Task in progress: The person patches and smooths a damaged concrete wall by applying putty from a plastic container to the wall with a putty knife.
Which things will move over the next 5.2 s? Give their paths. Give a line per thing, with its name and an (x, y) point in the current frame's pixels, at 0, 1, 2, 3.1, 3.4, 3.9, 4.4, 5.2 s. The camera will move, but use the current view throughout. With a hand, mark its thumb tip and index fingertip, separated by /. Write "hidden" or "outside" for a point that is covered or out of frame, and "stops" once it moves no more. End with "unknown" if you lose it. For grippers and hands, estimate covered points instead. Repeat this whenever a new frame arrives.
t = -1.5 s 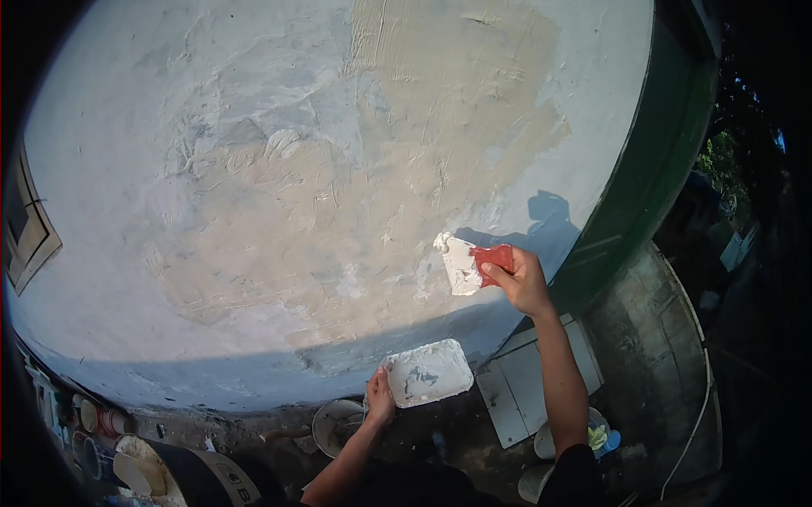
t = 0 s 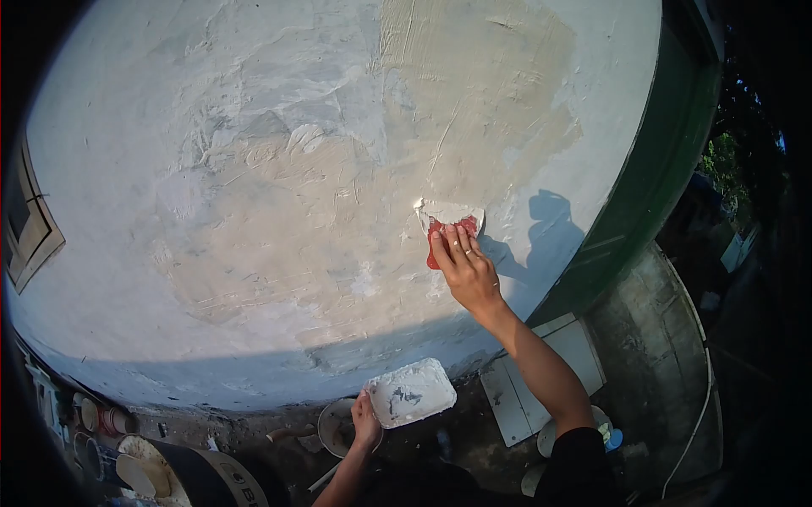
red putty knife: (449, 224) (419, 230) (392, 270) (410, 281) (437, 250) (472, 243) (406, 279) (399, 247)
white plastic putty container: (411, 393) (400, 398) (395, 400) (387, 403) stops
left hand: (364, 392)/(381, 390) (351, 396)/(371, 398) (346, 397)/(365, 399) (337, 400)/(356, 402) (339, 401)/(358, 404) (341, 399)/(360, 400) (334, 402)/(353, 404) (338, 403)/(356, 406)
right hand: (449, 255)/(438, 235) (411, 260)/(402, 237) (388, 299)/(383, 285) (416, 299)/(407, 283) (446, 250)/(445, 243) (480, 251)/(476, 236) (405, 306)/(395, 286) (397, 278)/(387, 258)

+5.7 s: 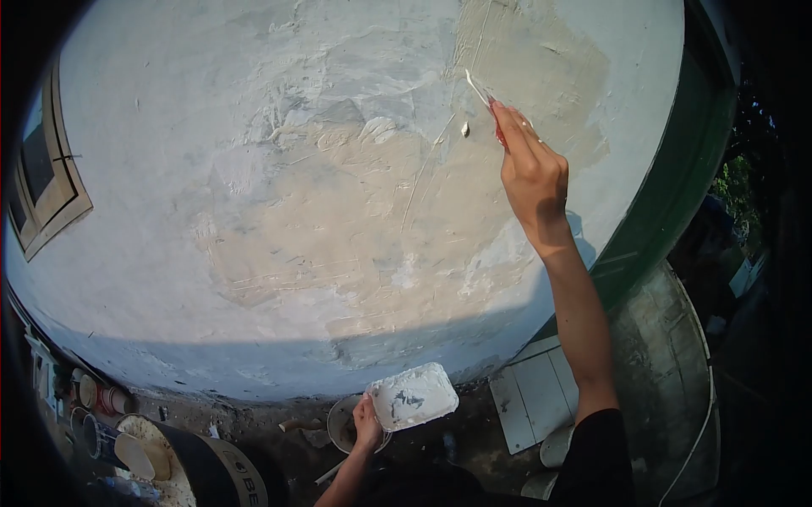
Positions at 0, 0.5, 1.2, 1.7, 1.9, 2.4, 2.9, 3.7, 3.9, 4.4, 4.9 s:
red putty knife: (492, 109) (412, 262) (443, 160) (474, 142) (482, 94) (416, 245) (482, 154) (487, 46) (441, 141) (400, 261) outside
white plastic putty container: (414, 397) (407, 399) (402, 399) (404, 398) (406, 397) (407, 395) (409, 397) (410, 401) (409, 402) (400, 407) (408, 402)
right hand: (510, 134)/(501, 107) (411, 289)/(401, 268) (435, 192)/(430, 163) (493, 174)/(479, 142) (494, 121)/(483, 92) (426, 271)/(417, 245) (484, 186)/(475, 158) (515, 80)/(501, 51) (441, 174)/(435, 147) (411, 286)/(399, 264) (535, 24)/outside

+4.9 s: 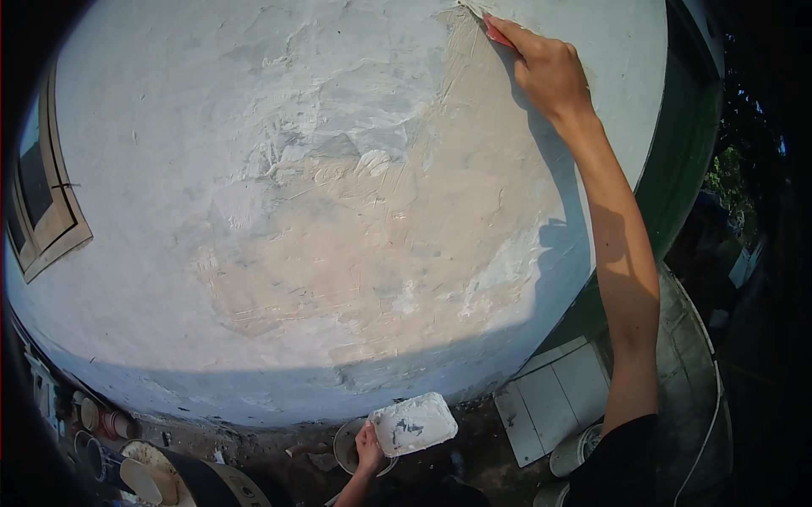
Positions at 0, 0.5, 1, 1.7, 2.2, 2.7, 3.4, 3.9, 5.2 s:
red putty knife: (490, 23) (417, 299) (434, 181) (414, 343) (524, 409) (528, 404) (559, 380) (546, 383) (521, 379)
white plastic putty container: (414, 423) (417, 426) (423, 429) (417, 430) (454, 425) (492, 414) (540, 388) (531, 386) (518, 387)
left hand: (367, 422)/(384, 425) (370, 423)/(387, 424) (377, 427)/(394, 427) (372, 428)/(389, 427) (413, 416)/(427, 416) (457, 409)/(461, 400) (519, 388)/(510, 379) (510, 387)/(515, 384) (484, 384)/(494, 381)
right hand: (522, 48)/(497, 19) (416, 325)/(409, 306) (441, 212)/(430, 184) (425, 358)/(416, 341) (531, 411)/(531, 407) (530, 407)/(524, 403) (563, 377)/(559, 375) (550, 380)/(544, 378) (523, 377)/(515, 377)

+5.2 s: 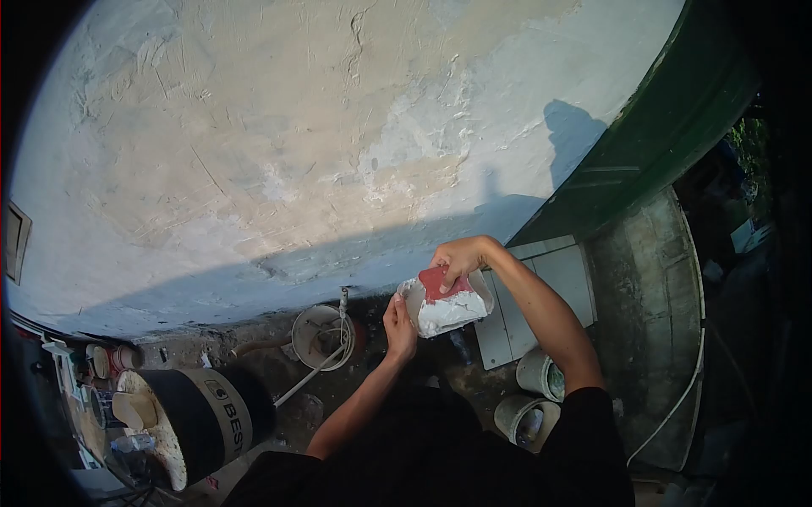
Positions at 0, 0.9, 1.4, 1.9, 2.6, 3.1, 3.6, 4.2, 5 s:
red putty knife: (444, 297) (483, 193) (452, 131) (434, 141) (449, 119) (467, 131) (410, 153) (440, 88) (467, 66)
white plastic putty container: (444, 304) (451, 243) (427, 260) (398, 309) (383, 316) (376, 315) (375, 312) (371, 314) (369, 318)
left hand: (397, 295)/(414, 291) (394, 232)/(413, 237) (373, 254)/(394, 258) (347, 303)/(366, 305) (333, 310)/(353, 312) (325, 307)/(347, 309) (325, 305)/(346, 305) (320, 308)/(341, 308) (318, 311)/(339, 312)
right hand: (446, 295)/(437, 292) (495, 188)/(492, 179) (448, 166)/(435, 141) (470, 153)/(447, 137) (442, 152)/(437, 118) (487, 168)/(470, 131) (407, 188)/(403, 151) (445, 128)/(433, 92) (496, 65)/(494, 55)

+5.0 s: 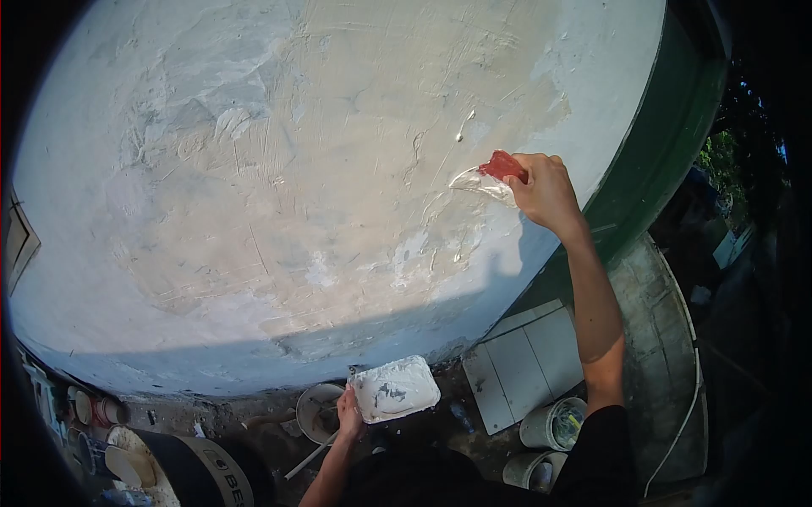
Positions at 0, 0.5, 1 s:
red putty knife: (492, 177) (468, 162) (451, 259)
white plastic putty container: (396, 389) (390, 388) (380, 394)
right hand: (514, 177)/(512, 169) (483, 192)/(466, 168) (465, 280)/(453, 263)

